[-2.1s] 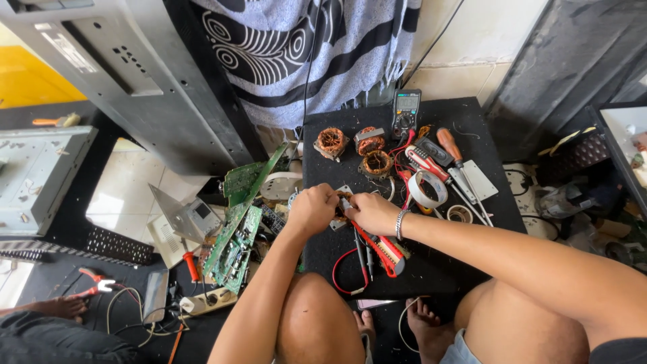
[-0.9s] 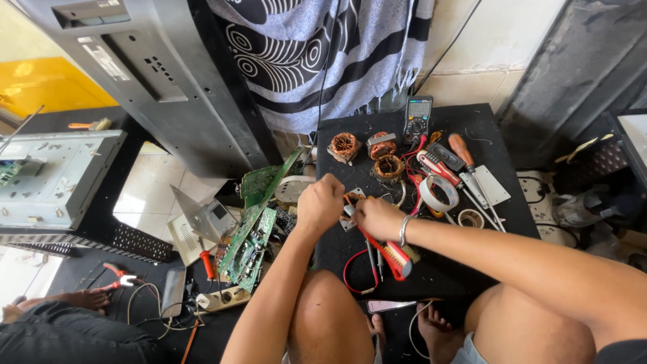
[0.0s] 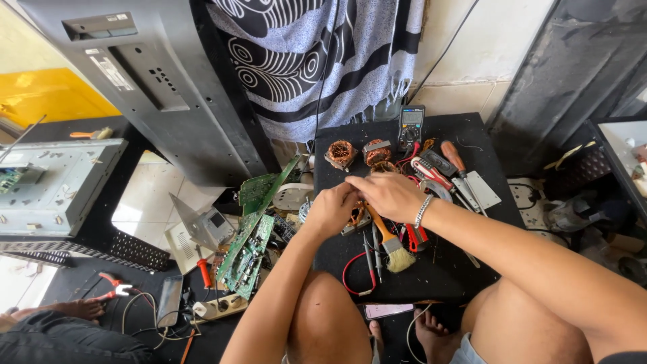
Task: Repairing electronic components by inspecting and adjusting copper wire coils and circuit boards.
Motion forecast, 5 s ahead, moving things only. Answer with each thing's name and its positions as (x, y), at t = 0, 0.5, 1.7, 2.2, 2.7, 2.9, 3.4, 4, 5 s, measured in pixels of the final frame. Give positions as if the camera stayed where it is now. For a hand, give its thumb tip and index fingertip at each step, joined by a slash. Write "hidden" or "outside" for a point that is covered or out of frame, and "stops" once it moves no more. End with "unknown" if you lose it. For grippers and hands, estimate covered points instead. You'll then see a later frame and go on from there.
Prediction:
square stator with crossed copper coils: (355, 215) (335, 211) (368, 214) (368, 214) (368, 214) (368, 214) (368, 214) (352, 215) (353, 212)
left hand: (353, 196)/(354, 198) (327, 203)/(314, 196) (363, 182)/(363, 182) (362, 192)/(361, 195) (359, 172)/(357, 179) (365, 166)/(362, 174) (368, 174)/(359, 179) (344, 214)/(340, 209) (342, 210)/(340, 206)
right hand: (365, 187)/(348, 178) (385, 158)/(380, 161) (375, 163)/(374, 158) unknown

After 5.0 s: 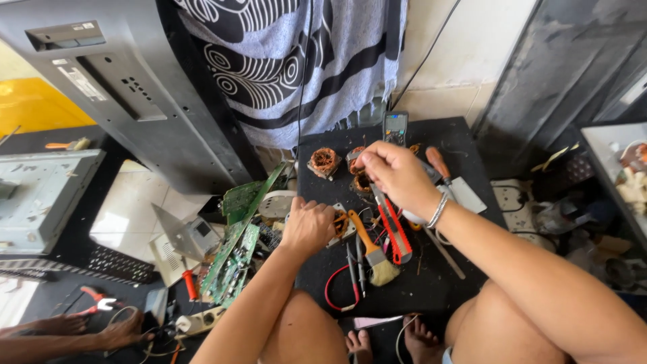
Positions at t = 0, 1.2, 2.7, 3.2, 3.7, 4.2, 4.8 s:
left hand: (327, 223)/(325, 218) (335, 213)/(334, 201) (327, 235)/(326, 233) (329, 236)/(326, 232) (329, 234)/(328, 232) (328, 228)/(328, 233) (326, 225)/(331, 227)
right hand: (368, 158)/(356, 166) (352, 199)/(349, 203) (337, 205)/(340, 211) (331, 193)/(339, 201) (331, 213)/(332, 221) (333, 218)/(332, 225) (333, 214)/(339, 223)

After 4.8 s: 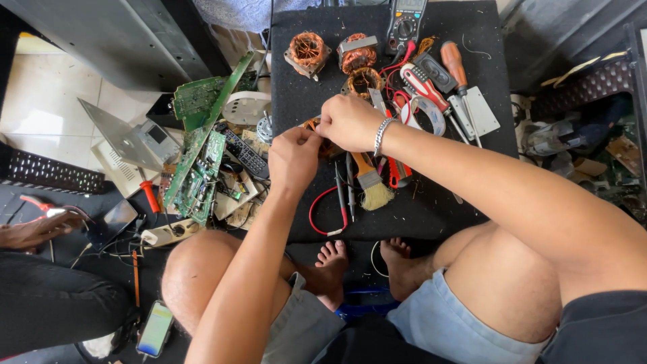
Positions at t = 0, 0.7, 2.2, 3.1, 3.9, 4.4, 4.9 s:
left hand: (314, 140)/(320, 143) (313, 134)/(316, 135) (307, 121)/(318, 128) (314, 134)/(311, 138) (324, 136)/(315, 150) (295, 107)/(300, 127) (274, 111)/(292, 93)
right hand: (324, 127)/(331, 139) (332, 127)/(323, 131) (329, 127)/(323, 127) (328, 125)/(336, 134) (326, 128)/(320, 127) (323, 144)/(328, 142) (319, 114)/(323, 119)

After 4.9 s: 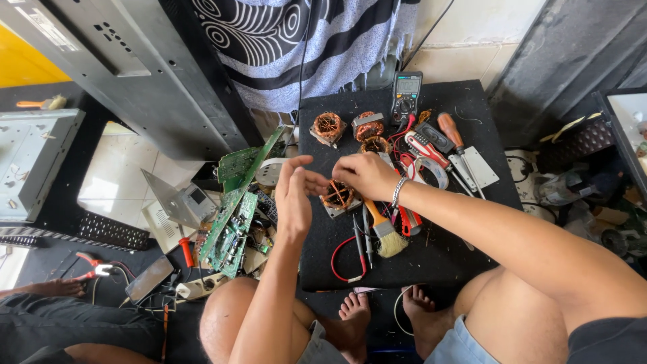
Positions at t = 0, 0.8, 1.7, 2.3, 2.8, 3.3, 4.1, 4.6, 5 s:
left hand: (298, 174)/(312, 159) (330, 190)/(324, 193) (331, 197)/(335, 196) (330, 196)/(335, 195) (333, 194)/(336, 196) (332, 195)/(335, 197) (346, 194)/(337, 198) (332, 172)/(330, 172) (326, 172)/(316, 156)
right hand: (335, 175)/(338, 179) (348, 160)/(349, 171) (349, 162)/(350, 173) (345, 180)/(348, 181) (343, 169)/(334, 163) (351, 172)/(357, 170) (376, 147)/(383, 144) (489, 153)/(480, 136) (391, 226)/(384, 226)

